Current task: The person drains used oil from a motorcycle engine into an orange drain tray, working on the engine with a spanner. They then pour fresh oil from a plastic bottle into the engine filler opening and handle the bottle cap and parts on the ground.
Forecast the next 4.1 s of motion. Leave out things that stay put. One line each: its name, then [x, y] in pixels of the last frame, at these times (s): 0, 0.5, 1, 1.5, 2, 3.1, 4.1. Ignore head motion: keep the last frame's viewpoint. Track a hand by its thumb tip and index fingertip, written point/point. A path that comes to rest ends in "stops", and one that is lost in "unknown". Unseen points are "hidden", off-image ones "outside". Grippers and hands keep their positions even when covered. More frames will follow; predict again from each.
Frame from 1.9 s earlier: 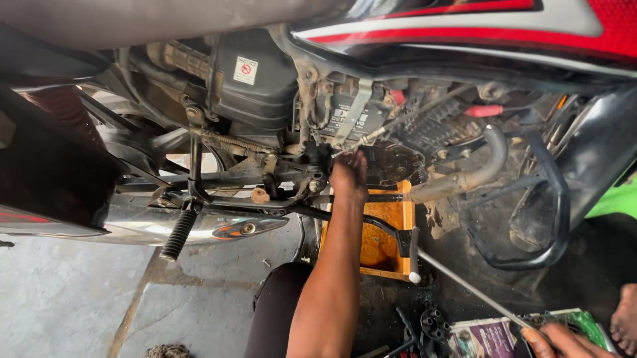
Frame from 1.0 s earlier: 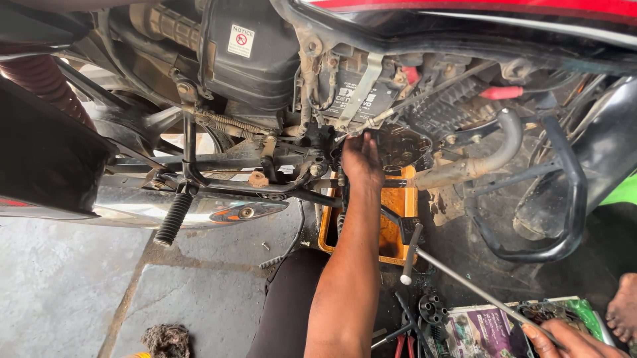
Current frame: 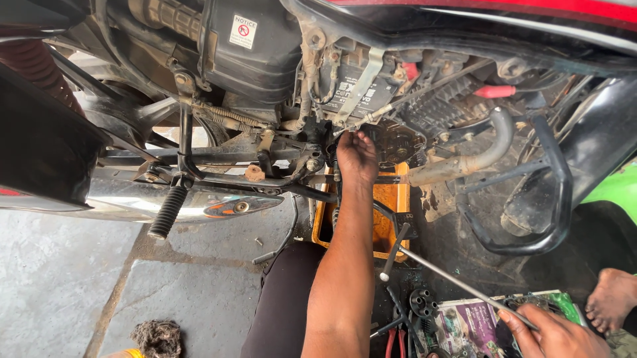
T-handle socket wrench: [470, 290] [474, 300] [477, 313] [514, 230] [475, 163] [480, 159] [480, 158]
left hand: [347, 130]/[353, 132] [361, 187]/[365, 193] [364, 317]/[365, 305] [371, 208]/[366, 204] [374, 212]/[356, 199] stops
right hand: [508, 320]/[520, 319] [511, 328]/[522, 325] [509, 340]/[522, 337] [511, 239]/[542, 238] [472, 169]/[493, 161] [475, 166]/[496, 157] [475, 166]/[498, 157]

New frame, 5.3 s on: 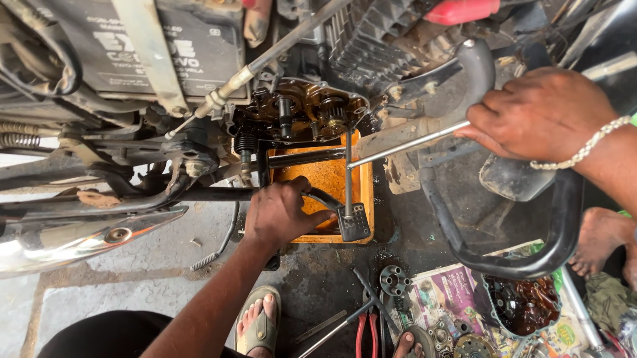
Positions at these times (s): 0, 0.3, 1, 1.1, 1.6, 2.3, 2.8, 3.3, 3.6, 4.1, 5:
T-handle socket wrench: [472, 122] [472, 126] [476, 124] [477, 136] [456, 124] [435, 120] [510, 174] [554, 352] outside [513, 356] outside
thin flat metal blade: [320, 326] [320, 326] [320, 326] [320, 326] [320, 326] [320, 326] [320, 326] [320, 326] [320, 326] [338, 316] [388, 285]
left hand: [329, 216]/[305, 193] [330, 216]/[304, 190] [330, 215]/[304, 189] [333, 215]/[304, 187] [328, 205]/[306, 184] [327, 197]/[310, 176] [354, 169]/[342, 166] [375, 193]/[371, 183] [380, 193]/[375, 183] [356, 310]/[364, 297] [404, 275]/[403, 270]
right hand: [463, 137]/[500, 119] [464, 137]/[501, 120] [465, 138]/[503, 126] [465, 147]/[505, 135] [452, 137]/[493, 120] [431, 131]/[456, 113] [486, 194]/[492, 190] outside outside [512, 357]/[518, 356] [520, 351]/[504, 326]

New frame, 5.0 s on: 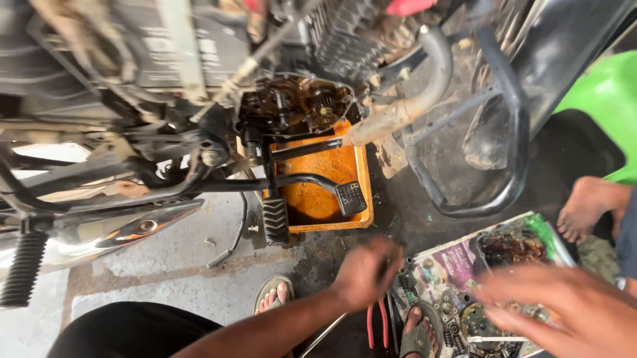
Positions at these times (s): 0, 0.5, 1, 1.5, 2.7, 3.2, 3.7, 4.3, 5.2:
thin flat metal blade: [382, 268] [373, 132] [368, 135] [365, 135] hidden hidden [361, 137] [362, 136] [362, 146]
left hand: [395, 257]/[395, 253] [364, 133]/[365, 133] [355, 131]/[361, 130] [351, 131]/[358, 131] [358, 132]/[366, 130] [353, 133]/[361, 131] [353, 138]/[357, 130] [353, 138]/[355, 134] [358, 147]/[355, 146]
right hand: [497, 310]/[484, 292] [374, 133]/[378, 133] [368, 136]/[369, 133] [366, 138]/[372, 136] [367, 141]/[372, 140] [365, 142]/[370, 141] [364, 141]/[366, 135] [371, 153]/[378, 153] [353, 159]/[351, 160]

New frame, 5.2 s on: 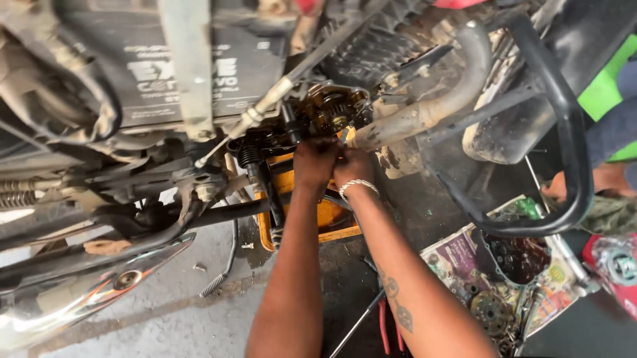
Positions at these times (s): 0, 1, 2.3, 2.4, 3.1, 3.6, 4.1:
thin flat metal blade: [341, 142] [346, 139] [344, 137] [345, 135] [348, 134] [352, 135] [353, 134]
right hand: [335, 158]/[332, 159] [336, 154]/[331, 153] [334, 151]/[327, 153] [334, 152]/[328, 151] [339, 149]/[333, 153] [345, 153]/[341, 157] [349, 146]/[343, 150]

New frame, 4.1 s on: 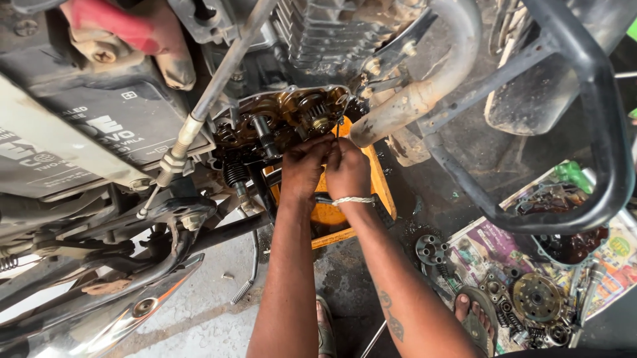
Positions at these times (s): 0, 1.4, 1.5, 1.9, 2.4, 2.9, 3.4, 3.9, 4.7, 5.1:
thin flat metal blade: [338, 129] [326, 141] [327, 138] [314, 164] hidden hidden hidden hidden hidden hidden
left hand: [327, 146]/[332, 138] [319, 148]/[322, 144] [318, 147]/[321, 143] [305, 162]/[308, 162] [294, 184]/[281, 174] [309, 194]/[292, 184] [303, 211]/[296, 203] [306, 214]/[291, 204] [307, 211]/[289, 199] [307, 212]/[288, 196]
right hand: [335, 144]/[330, 149] [328, 148]/[327, 153] [329, 151]/[327, 157] [318, 170]/[321, 178] [224, 135]/[240, 136] [225, 133]/[238, 131] [223, 133]/[241, 132] [224, 136]/[237, 136] [216, 141]/[228, 145] [223, 140]/[233, 142]

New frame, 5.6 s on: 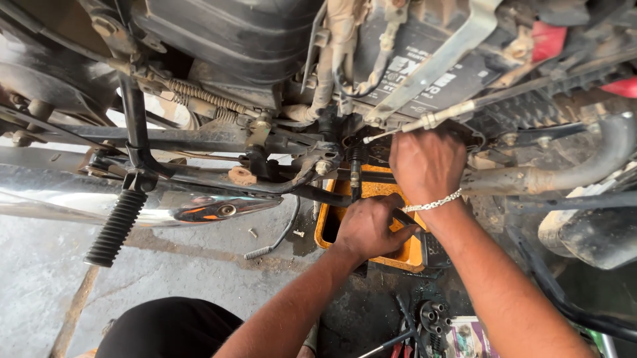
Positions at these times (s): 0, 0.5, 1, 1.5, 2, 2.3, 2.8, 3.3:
left hand: [417, 231]/[402, 209] [416, 228]/[400, 206] [414, 228]/[399, 209] [411, 228]/[402, 208] [408, 230]/[397, 211] [403, 239]/[394, 214] [407, 229]/[392, 213] [403, 232]/[396, 209]
right hand: [402, 135]/[406, 146] [402, 132]/[408, 145] [394, 152]/[394, 149] [397, 136]/[398, 139] [394, 133]/[394, 134] [366, 140]/[359, 140] [395, 133]/[397, 137] [381, 152]/[377, 150]

